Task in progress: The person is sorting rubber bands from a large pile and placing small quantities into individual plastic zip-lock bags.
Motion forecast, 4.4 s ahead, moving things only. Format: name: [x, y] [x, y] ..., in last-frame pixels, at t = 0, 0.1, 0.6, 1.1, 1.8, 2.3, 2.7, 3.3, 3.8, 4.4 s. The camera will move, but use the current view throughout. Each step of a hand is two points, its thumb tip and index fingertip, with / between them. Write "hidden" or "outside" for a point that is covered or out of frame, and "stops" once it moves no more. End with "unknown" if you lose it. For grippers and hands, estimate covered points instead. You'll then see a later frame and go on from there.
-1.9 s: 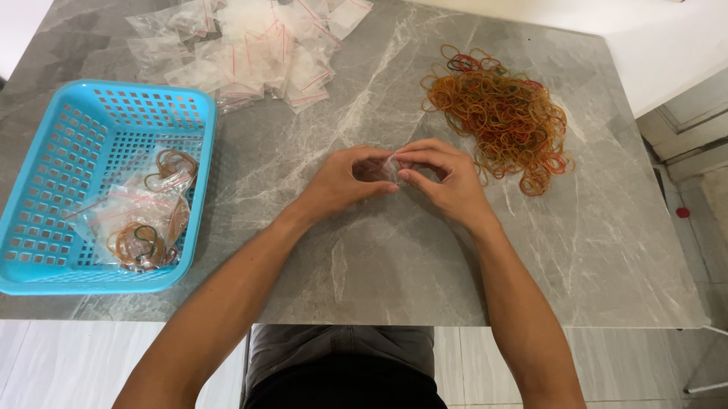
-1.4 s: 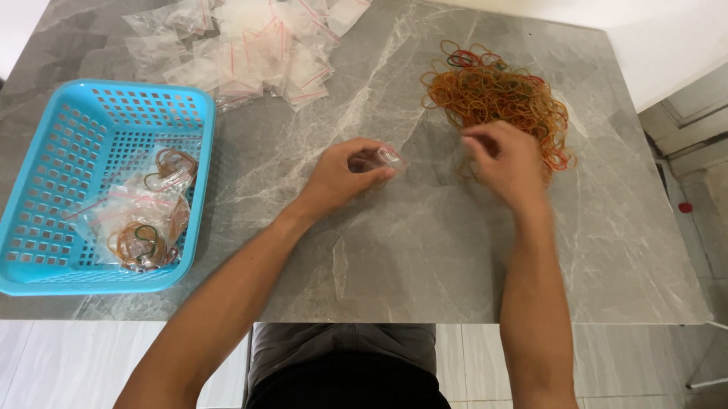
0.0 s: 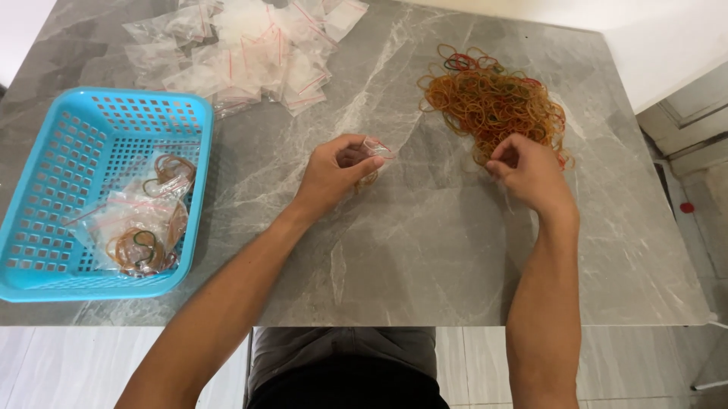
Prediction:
small clear zip-lock bag: [366, 159] [366, 159] [366, 160] [370, 162] [380, 180] [381, 182] [389, 176] [384, 190] [386, 181] [390, 197]
tan rubber band: hidden [491, 162] [489, 158] [457, 145] hidden hidden hidden hidden hidden hidden
left hand: [386, 163]/[378, 144] [385, 163]/[378, 144] [387, 166]/[379, 146] [389, 169]/[378, 148] [398, 195]/[398, 166] [392, 193]/[399, 166] [394, 177]/[394, 149] [393, 183]/[393, 171] [392, 182]/[379, 172] [393, 176]/[392, 170]
right hand: [487, 168]/[493, 163] [491, 163]/[489, 146] [493, 145]/[501, 115] [454, 145]/[454, 148] [400, 182]/[394, 175] [392, 199]/[379, 194] [402, 172]/[390, 174] [399, 186]/[403, 181] [401, 178]/[411, 163] [394, 179]/[396, 177]

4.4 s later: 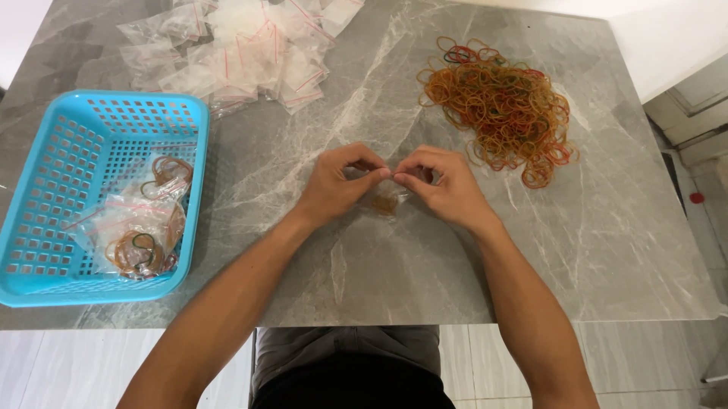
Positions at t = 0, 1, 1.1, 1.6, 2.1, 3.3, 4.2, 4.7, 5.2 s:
small clear zip-lock bag: [388, 194] [376, 189] [376, 186] [380, 188] [382, 187] [372, 155] [139, 236] stops
left hand: [391, 173]/[390, 167] [380, 160]/[382, 171] [377, 162]/[378, 173] [377, 159]/[377, 166] [378, 157]/[377, 168] [334, 124]/[352, 155] [312, 120]/[323, 133] [237, 103]/[257, 108] [254, 91]/[266, 94]
right hand: [392, 176]/[394, 174] [386, 169]/[386, 178] [383, 170]/[381, 179] [374, 171]/[375, 171] [386, 160]/[383, 169] [393, 139]/[389, 150] [195, 51]/[191, 41] [231, 87]/[227, 86] [285, 46]/[278, 29]

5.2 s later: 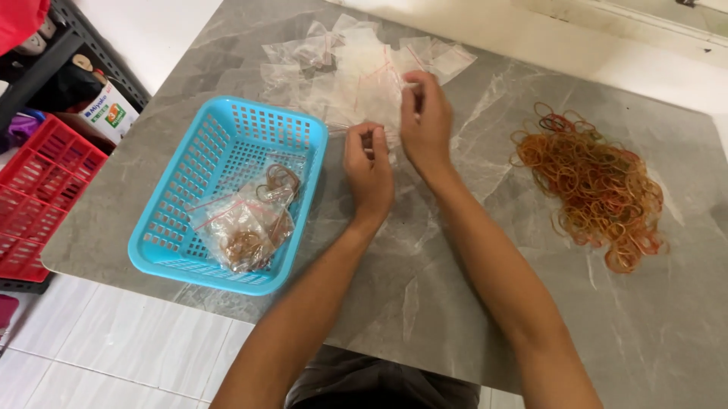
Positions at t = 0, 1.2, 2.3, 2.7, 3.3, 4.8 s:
small clear zip-lock bag: [398, 100] [481, 214] [473, 209] [473, 211] [472, 204] [477, 221]
left hand: [374, 127]/[380, 131] [481, 222]/[485, 207] [459, 212]/[469, 201] [464, 210]/[472, 201] [459, 212]/[479, 189] [481, 243]/[497, 211]
right hand: [407, 92]/[406, 78] [479, 206]/[485, 205] [478, 215]/[485, 200] [480, 214]/[483, 202] [476, 213]/[482, 202] [486, 220]/[497, 204]

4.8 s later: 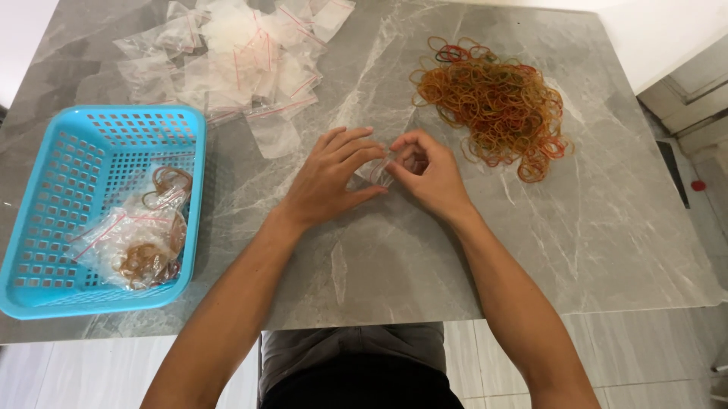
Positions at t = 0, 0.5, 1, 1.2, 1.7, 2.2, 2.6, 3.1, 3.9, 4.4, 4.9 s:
tan rubber band: hidden hidden [475, 150] [474, 149] [483, 149] [470, 145] [415, 158] hidden hidden hidden hidden
right hand: [387, 166]/[393, 147] [388, 159]/[394, 155] [481, 161]/[485, 143] [480, 161]/[480, 145] [480, 131]/[483, 127] [474, 128]/[488, 115] [413, 156]/[415, 150] [386, 176]/[388, 174] [386, 177]/[384, 177] [403, 165]/[380, 175] [400, 170]/[369, 178]

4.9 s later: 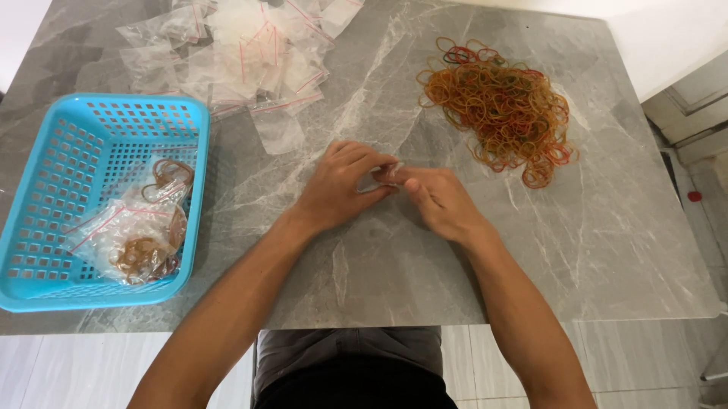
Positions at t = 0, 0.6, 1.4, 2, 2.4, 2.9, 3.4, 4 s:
tan rubber band: hidden hidden [472, 148] [463, 141] [437, 151] [411, 166] hidden hidden
right hand: [409, 172]/[375, 179] [417, 169]/[387, 166] [477, 160]/[481, 154] [468, 136]/[463, 135] [441, 149]/[439, 131] [409, 160]/[408, 155] [387, 170]/[380, 172] [414, 166]/[386, 160]

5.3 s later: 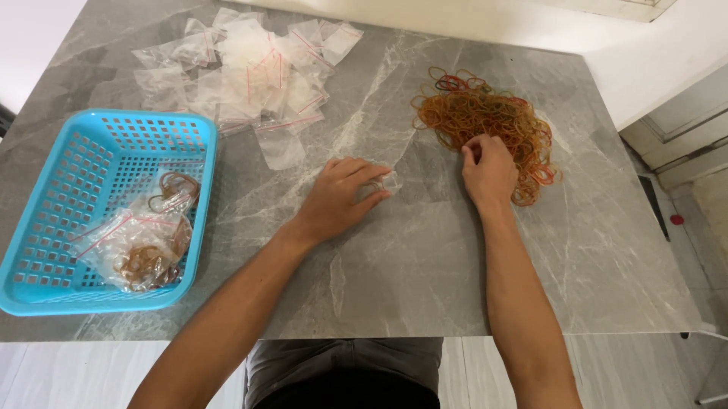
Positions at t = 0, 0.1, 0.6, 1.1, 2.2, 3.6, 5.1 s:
tan rubber band: [468, 149] [470, 144] [449, 148] [445, 141] hidden hidden hidden
right hand: [467, 150]/[469, 150] [470, 144]/[472, 143] [457, 142]/[452, 138] [444, 144]/[449, 149] [387, 189]/[385, 185] [389, 179]/[371, 185] [507, 156]/[510, 146]

